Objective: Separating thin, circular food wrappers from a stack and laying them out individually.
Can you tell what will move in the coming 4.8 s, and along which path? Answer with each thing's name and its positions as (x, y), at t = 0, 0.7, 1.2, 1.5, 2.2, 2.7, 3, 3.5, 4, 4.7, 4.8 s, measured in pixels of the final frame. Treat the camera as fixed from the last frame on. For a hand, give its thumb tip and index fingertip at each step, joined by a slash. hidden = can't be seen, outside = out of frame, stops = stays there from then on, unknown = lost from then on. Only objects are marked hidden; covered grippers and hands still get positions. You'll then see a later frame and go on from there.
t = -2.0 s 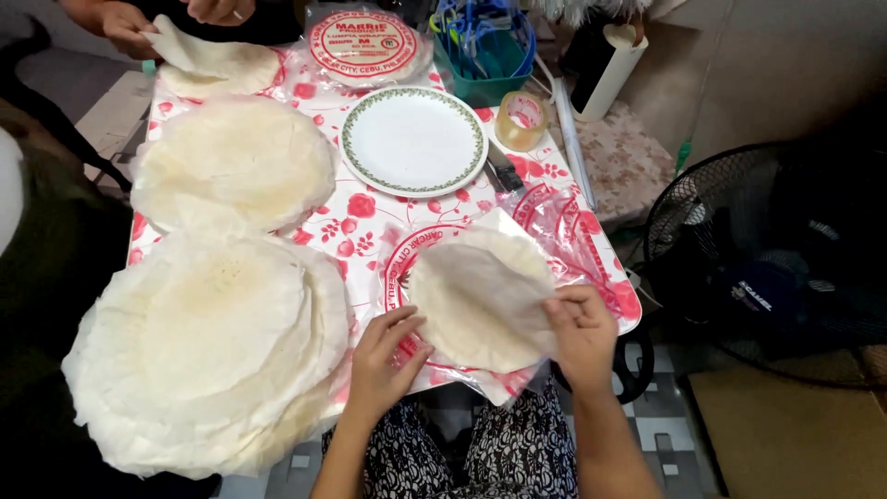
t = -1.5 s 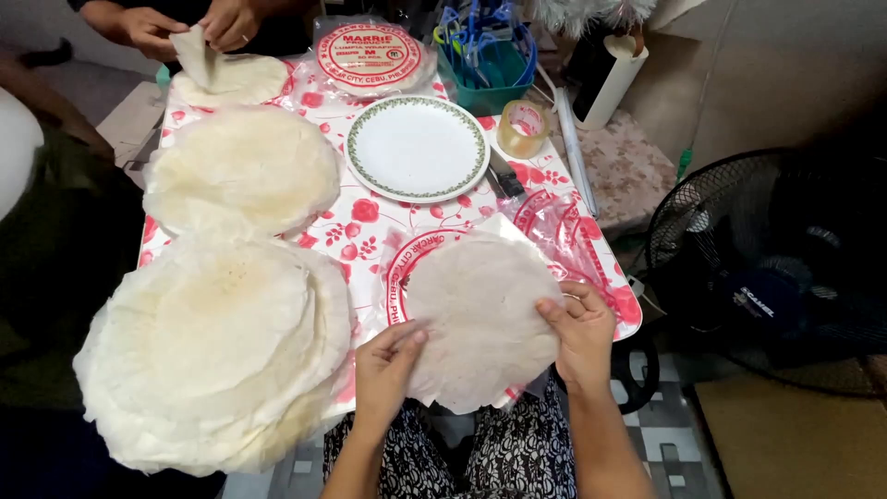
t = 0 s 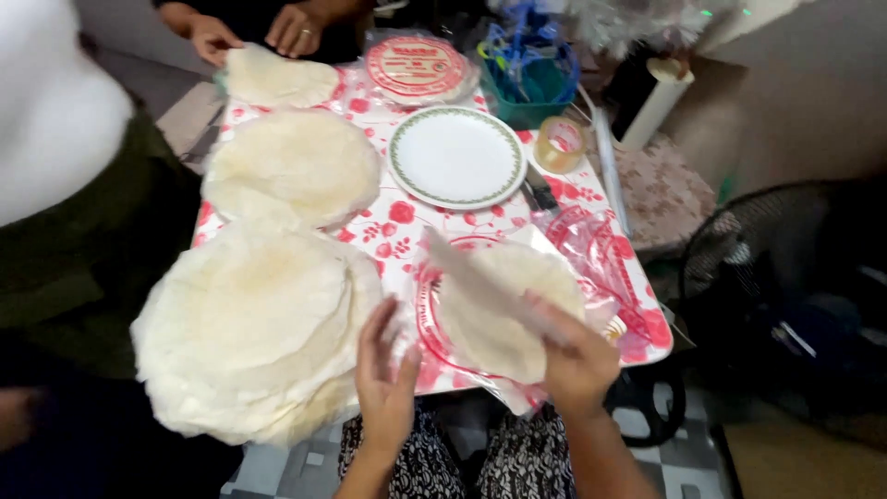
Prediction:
thin round food wrapper: (492, 291) (263, 322) (247, 301) (232, 309) stops
thin round food wrapper: (516, 316) (516, 316) (516, 316) (516, 316) (516, 316) (516, 316) (516, 316) (516, 316) (508, 308) (542, 280) (554, 268)
left hand: (416, 347)/(388, 301) (205, 345)/(200, 313) (179, 355)/(80, 332) (166, 354)/(81, 349) (424, 373)/(435, 360) (446, 360)/(456, 360) (445, 358)/(453, 358) (443, 357)/(452, 355) (458, 361)/(470, 345) (466, 371)/(486, 339) (464, 371)/(485, 341)
right hand: (519, 338)/(541, 310) (320, 307)/(312, 266) (300, 251)/(313, 226) (273, 289)/(282, 251) (478, 374)/(472, 347) (479, 367)/(479, 346) (479, 368)/(476, 353) (471, 353)/(473, 350) (513, 317)/(519, 308) (570, 266)/(568, 263) (588, 250)/(585, 246)

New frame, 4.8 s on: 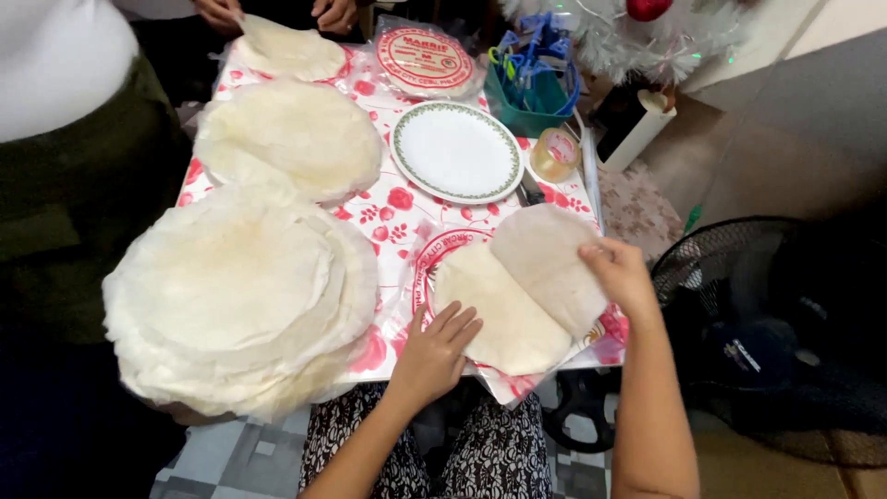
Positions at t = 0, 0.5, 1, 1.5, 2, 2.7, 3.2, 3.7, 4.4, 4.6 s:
thin round food wrapper: hidden hidden hidden hidden hidden hidden (337, 310) (301, 298) (301, 310) (274, 288)
thin round food wrapper: (550, 263) (582, 188) (383, 275) (330, 301) (380, 325) (437, 323) (399, 294) (341, 295) (395, 272) (438, 251)
left hand: (458, 352)/(482, 325) (448, 348)/(458, 308) (299, 357)/(303, 331) (259, 354)/(270, 331) (325, 313)/(352, 282) (417, 322)/(396, 278) (351, 348)/(282, 298) (320, 352)/(311, 327) (273, 318)/(251, 274) (230, 288)/(216, 248)
right hand: (583, 249)/(580, 245) (597, 210)/(605, 199) (418, 248)/(418, 212) (363, 250)/(365, 233) (358, 270)/(347, 275) (434, 309)/(423, 309) (435, 276)/(425, 268) (331, 367)/(311, 333) (436, 265)/(424, 244) (495, 242)/(489, 220)

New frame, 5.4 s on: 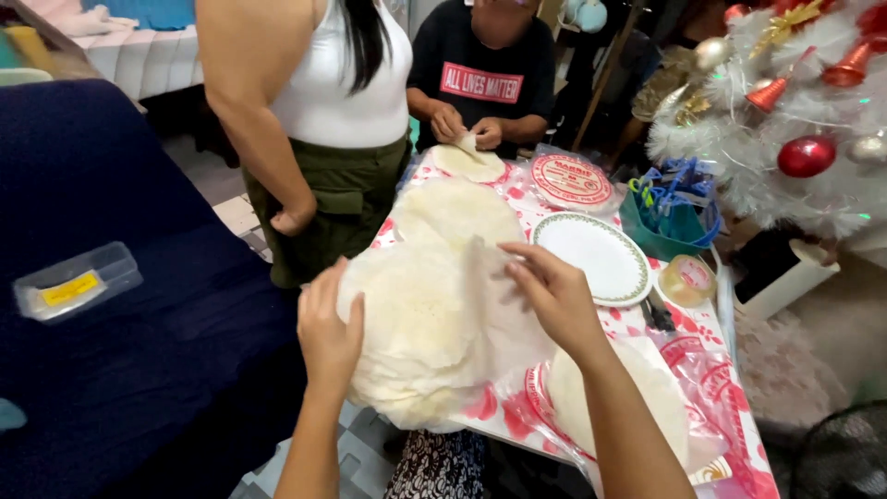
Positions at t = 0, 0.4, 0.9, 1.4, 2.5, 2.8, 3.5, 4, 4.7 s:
thin round food wrapper: (407, 305) (399, 342) hidden hidden hidden hidden hidden hidden hidden
thin round food wrapper: (506, 308) (409, 255) (399, 304) stops
thin round food wrapper: (638, 405) (638, 405) (638, 405) (638, 405) (638, 405) (638, 405) (638, 405) (638, 405) (616, 388)
left hand: (362, 295)/(345, 261) (354, 349)/(343, 317) (496, 447)/(509, 434) (558, 441)/(569, 421) (561, 404)/(553, 374) (559, 402)/(555, 371) (558, 402)/(554, 370) stops
right hand: (504, 269)/(498, 247) (466, 235)/(456, 218) (569, 360)/(563, 352) (589, 447)/(590, 429) (571, 421)/(574, 413) (574, 419)/(577, 419) (564, 408)/(571, 405) (564, 402)/(567, 403) (590, 397)/(597, 397)

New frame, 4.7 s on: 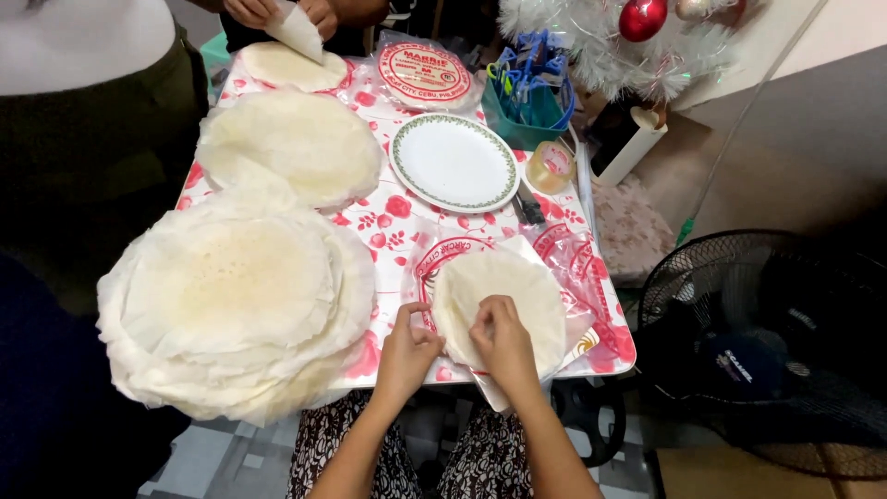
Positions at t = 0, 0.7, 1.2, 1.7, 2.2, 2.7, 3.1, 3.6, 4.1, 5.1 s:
thin round food wrapper: (499, 310) (500, 310) (500, 310) (500, 310) (501, 312) (501, 314) (504, 310) (480, 286) (503, 309) (514, 291)
left hand: (439, 344)/(429, 309) (442, 341)/(430, 310) (440, 341)/(430, 313) (442, 342)/(431, 314) (442, 341)/(431, 315) (441, 341)/(431, 316) (439, 342)/(457, 330) (442, 335)/(445, 323) (443, 338)/(459, 323) (487, 329)/(527, 313)
right hand: (476, 325)/(482, 323) (455, 343)/(459, 339) (449, 345)/(456, 343) (454, 342)/(459, 347) (460, 332)/(463, 332) (457, 325)/(459, 327) (476, 315)/(478, 319) (446, 338)/(453, 329) (464, 342)/(471, 323) (516, 316)/(509, 312)

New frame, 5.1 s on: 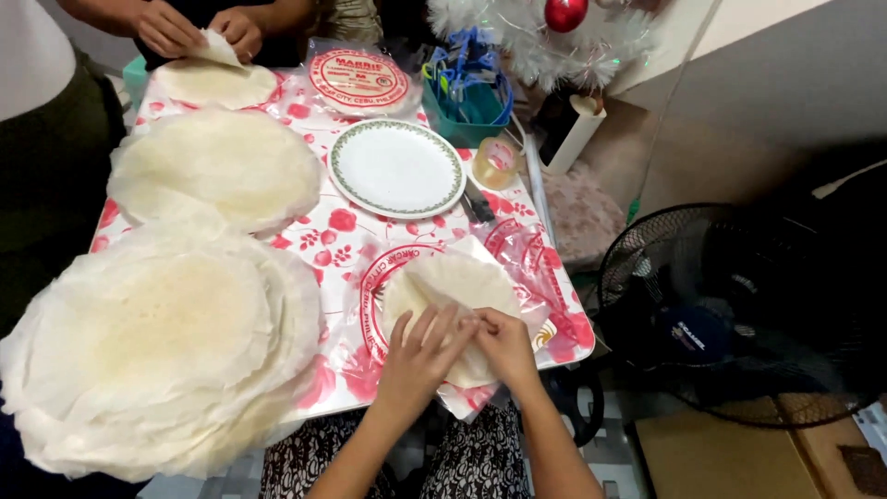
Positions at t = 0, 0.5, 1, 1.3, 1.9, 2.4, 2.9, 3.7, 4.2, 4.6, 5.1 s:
thin round food wrapper: (463, 298) (468, 278) (452, 303) (452, 300) (455, 294) (450, 303) (463, 293) (582, 252) (323, 347) (155, 332) (155, 332)
thin round food wrapper: hidden hidden hidden hidden (495, 369) (495, 369) (495, 369) (495, 369) (495, 369) (495, 369) (422, 326)
left hand: (438, 341)/(473, 321) (429, 355)/(436, 357) (439, 352)/(447, 318) (439, 359)/(444, 319) (452, 377)/(468, 366) (431, 389)/(460, 357) (411, 393)/(434, 377) (341, 356)/(378, 323) (267, 354)/(197, 284) (79, 310)/outside (307, 358)/(298, 330)
right hand: (466, 324)/(459, 320) (492, 301)/(488, 306) (485, 329)/(479, 315) (474, 308)/(468, 299) (498, 303)/(493, 302) (476, 358)/(476, 339) (496, 271)/(501, 278) (597, 222)/(598, 238) (363, 261)/(350, 232) (325, 265)/(318, 217) (431, 388)/(399, 363)

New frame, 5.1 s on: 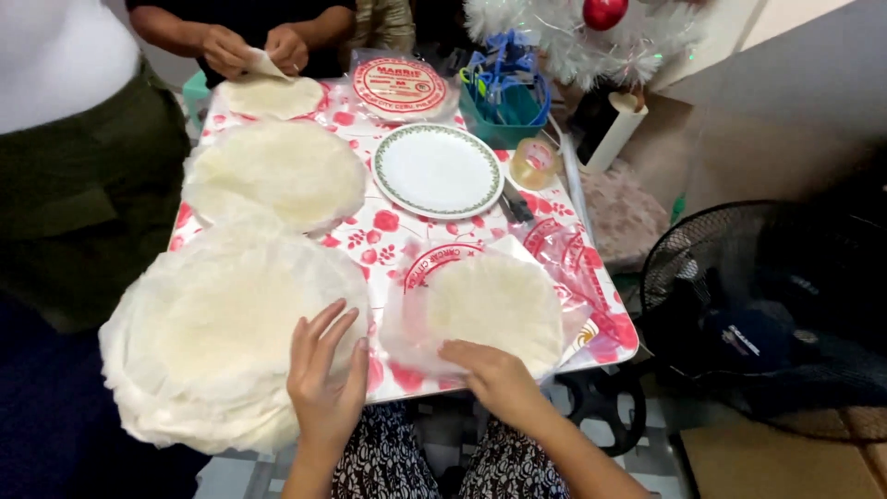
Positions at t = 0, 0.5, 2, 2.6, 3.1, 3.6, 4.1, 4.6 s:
thin round food wrapper: (464, 316) (406, 356) (226, 325) stops
thin round food wrapper: hidden (504, 320) (504, 320) (504, 320) (504, 320) (480, 324) (482, 322) (488, 325)
left hand: (361, 342)/(354, 316) (366, 346)/(348, 308) (438, 354)/(430, 319) (433, 355)/(425, 321) (435, 357)/(426, 324) (436, 358)/(431, 324) (440, 340)/(438, 328) (443, 341)/(438, 348)
right hand: (472, 378)/(441, 353) (459, 316)/(450, 283) (462, 360)/(460, 353) (448, 362)/(452, 347) (441, 351)/(443, 349) (453, 340)/(459, 339) (447, 348)/(452, 329) (472, 346)/(471, 321)

